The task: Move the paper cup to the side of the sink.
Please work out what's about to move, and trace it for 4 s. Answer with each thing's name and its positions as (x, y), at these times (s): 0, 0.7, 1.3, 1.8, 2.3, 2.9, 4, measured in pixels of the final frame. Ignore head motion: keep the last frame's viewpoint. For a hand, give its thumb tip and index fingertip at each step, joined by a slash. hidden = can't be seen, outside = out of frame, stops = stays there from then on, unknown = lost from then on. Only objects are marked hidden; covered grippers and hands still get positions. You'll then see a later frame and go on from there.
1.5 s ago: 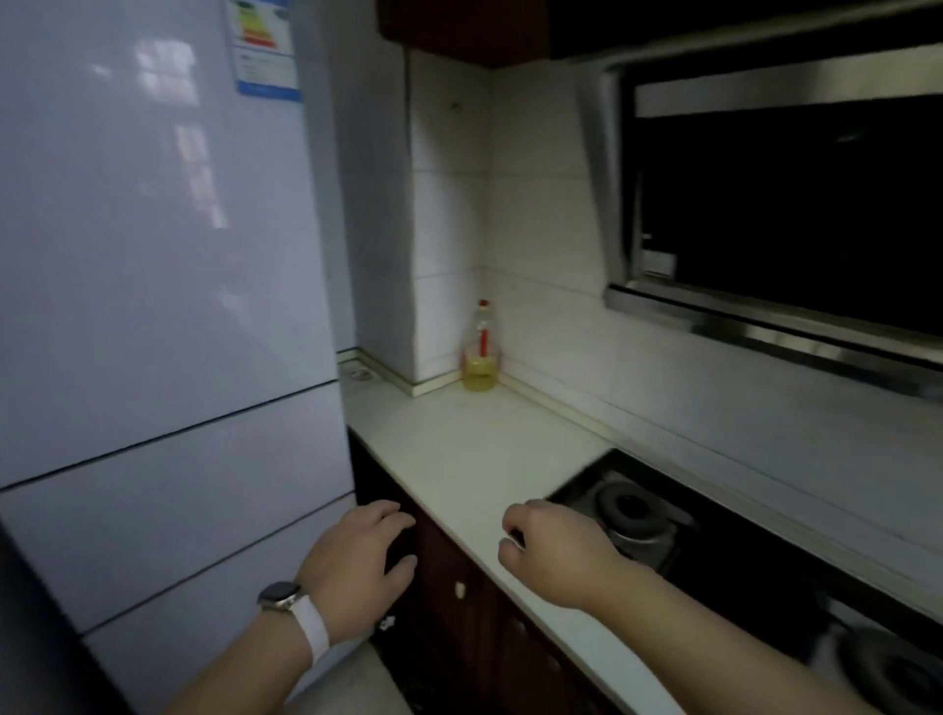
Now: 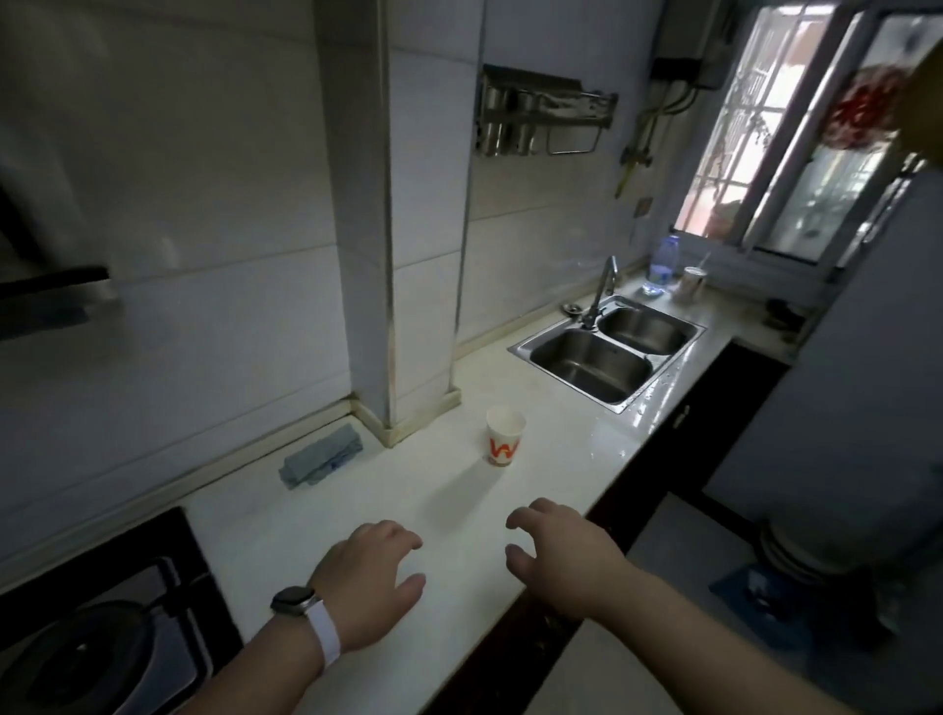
white paper cup with orange logo: (504, 436) (504, 436) (504, 436) (504, 436) (503, 430) (506, 422) (605, 357)
left hand: (429, 563)/(427, 530) (576, 486)/(561, 469) (541, 458)/(523, 454) (505, 452)/(485, 449) (530, 436)/(496, 421) (528, 423)/(504, 408) (623, 365)/(611, 341)
right hand: (505, 541)/(504, 513) (644, 461)/(633, 455) (622, 434)/(610, 433) (567, 426)/(562, 427) (537, 433)/(536, 440) (527, 427)/(523, 435) (613, 375)/(605, 382)

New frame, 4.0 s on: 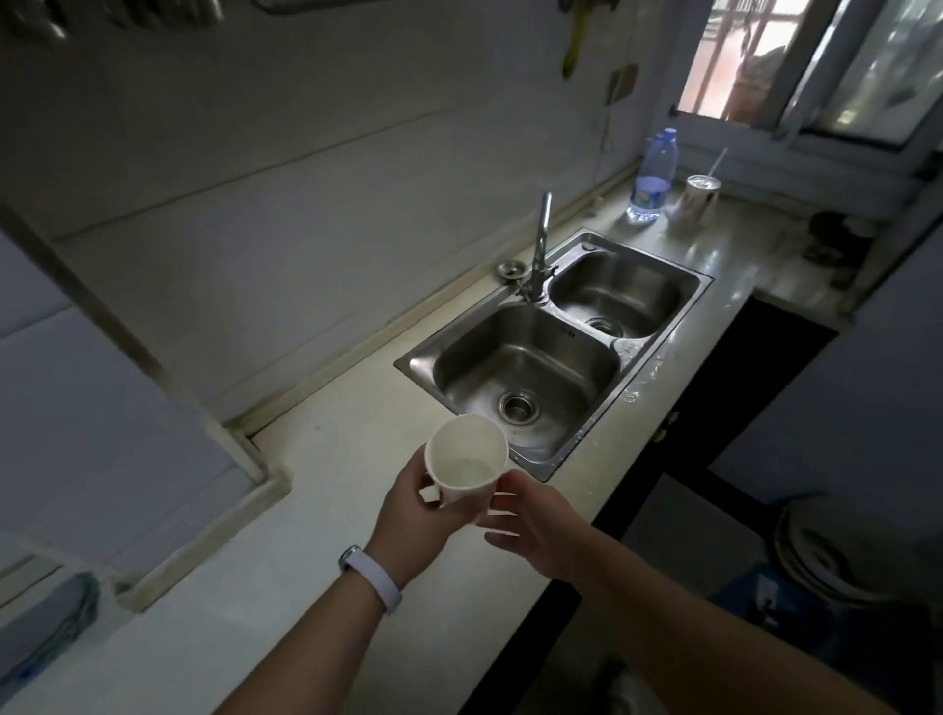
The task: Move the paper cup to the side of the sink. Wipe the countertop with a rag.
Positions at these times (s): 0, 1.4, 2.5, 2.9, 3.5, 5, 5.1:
white paper cup with orange logo: (466, 463) (829, 280) (739, 193) (729, 179) (701, 187) (735, 169) (735, 169)
left hand: (486, 497)/(461, 448) (835, 304)/(822, 274) (742, 216)/(727, 197) (737, 203)/(709, 194) (709, 211)/(680, 202) (643, 238)/(627, 239) (637, 252)/(620, 254)
right hand: (493, 480)/(480, 492) (837, 312)/(808, 317) (736, 229)/(728, 234) (723, 216)/(716, 217) (694, 216)/(692, 215) (683, 227)/(674, 231) (677, 238)/(666, 243)

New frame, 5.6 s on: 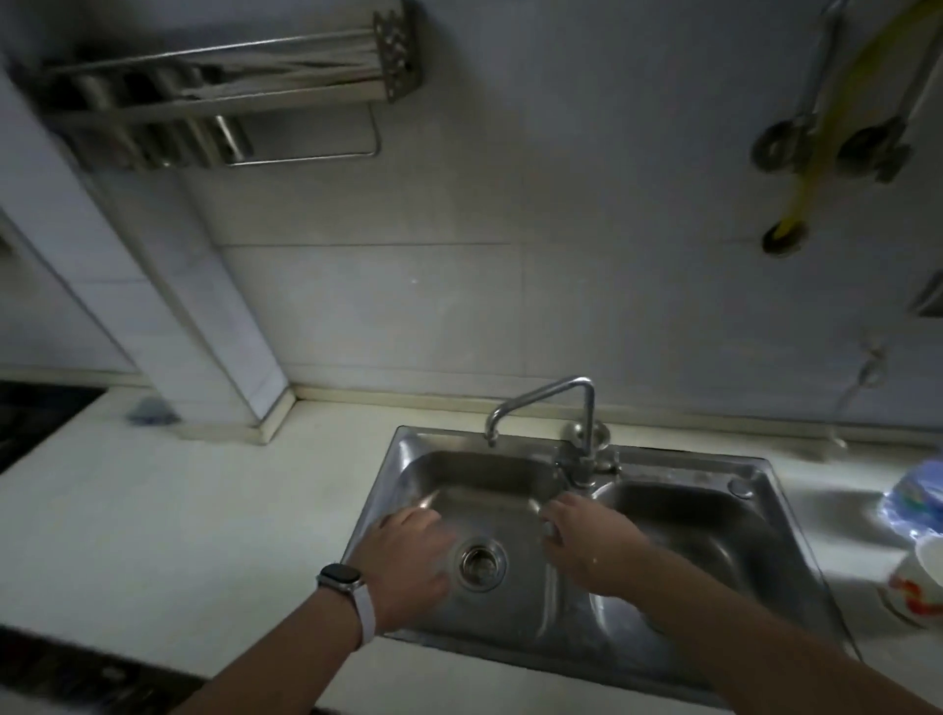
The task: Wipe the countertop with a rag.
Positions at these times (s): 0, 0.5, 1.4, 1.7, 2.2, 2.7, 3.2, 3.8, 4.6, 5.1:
blue-grey folded rag: (153, 411) (153, 411) (153, 411) (153, 411) (153, 411) (153, 411) (153, 411) (154, 407) (167, 434) (110, 486)
left hand: (450, 565)/(457, 534) (225, 702)/(233, 668) outside outside outside outside outside/(6, 445) (94, 414)/(116, 396) (125, 432)/(147, 417) (59, 486)/(90, 465)
right hand: (541, 530)/(546, 526) (319, 590)/(333, 571) outside outside outside outside (13, 450)/(41, 447) (105, 419)/(130, 404) (133, 428)/(153, 410) (72, 482)/(91, 466)

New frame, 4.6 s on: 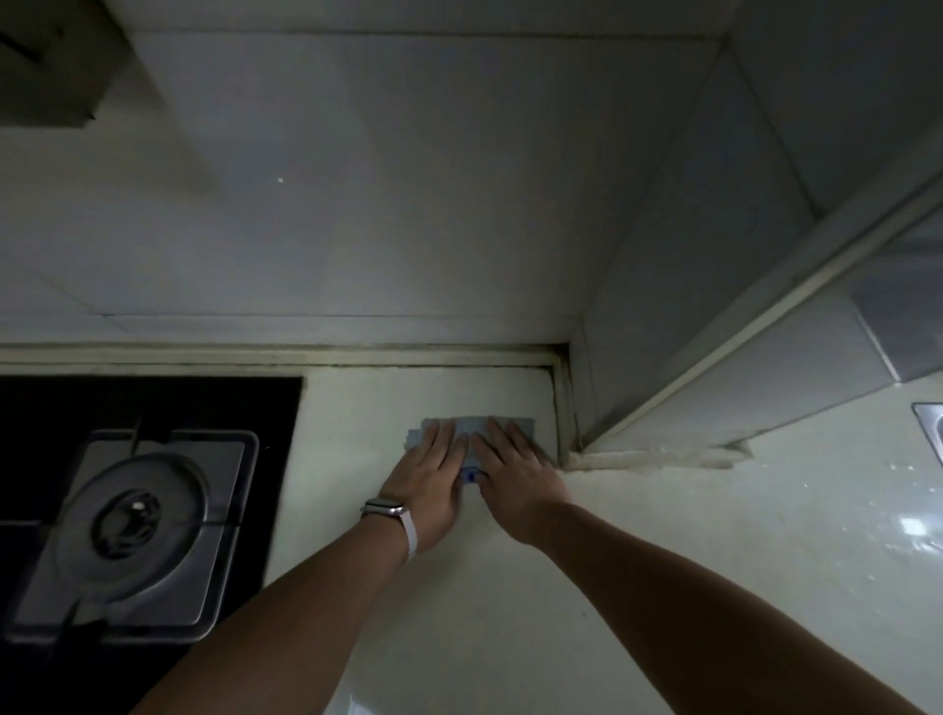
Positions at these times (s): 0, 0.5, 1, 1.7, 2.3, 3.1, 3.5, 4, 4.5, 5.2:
blue-grey folded rag: (470, 445) (472, 566) (490, 639) (599, 658) (764, 657) (744, 530) (732, 494) (666, 488) (590, 485) (581, 535)
left hand: (455, 476)/(459, 435) (473, 632)/(463, 563) outside/(480, 650) outside/(618, 670) outside/(817, 687) (800, 582)/(786, 523) (780, 533)/(768, 480) (688, 519)/(691, 480) (586, 515)/(601, 474) (582, 583)/(591, 538)
right hand: (477, 469)/(477, 425) (489, 617)/(475, 567) (491, 698)/(497, 645) outside/(643, 694) outside/(826, 691) (816, 566)/(797, 527) (792, 522)/(783, 483) (716, 521)/(710, 485) (622, 514)/(621, 475) (611, 584)/(608, 545)

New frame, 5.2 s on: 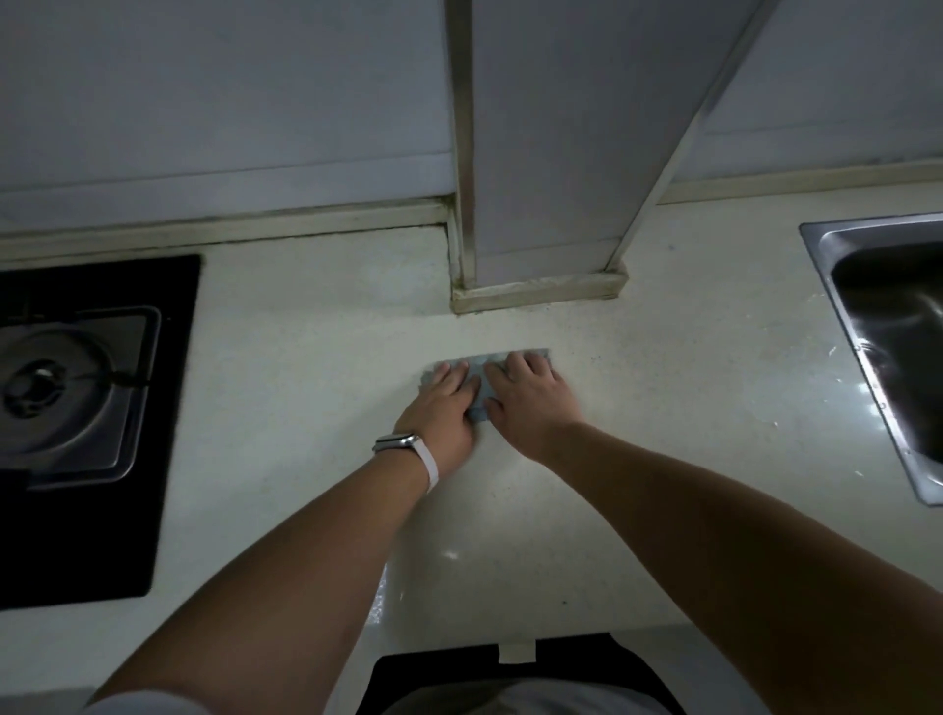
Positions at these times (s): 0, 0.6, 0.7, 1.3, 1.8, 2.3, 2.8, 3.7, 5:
blue-grey folded rag: (483, 379) (527, 457) (543, 458) (586, 427) (570, 347) (572, 339) (573, 348) (336, 305) (360, 273)
left hand: (465, 401)/(477, 366) (526, 486)/(523, 442) (541, 488)/(539, 445) (583, 452)/(579, 411) (560, 370)/(560, 333) (545, 335)/(535, 312) (541, 344)/(536, 336) (287, 298)/(286, 289) (339, 289)/(341, 272)
right hand: (488, 397)/(491, 369) (531, 490)/(538, 459) (547, 493)/(553, 458) (594, 453)/(595, 415) (580, 364)/(576, 324) (608, 320)/(605, 296) (612, 351)/(610, 321) (380, 292)/(376, 277) (394, 284)/(385, 263)

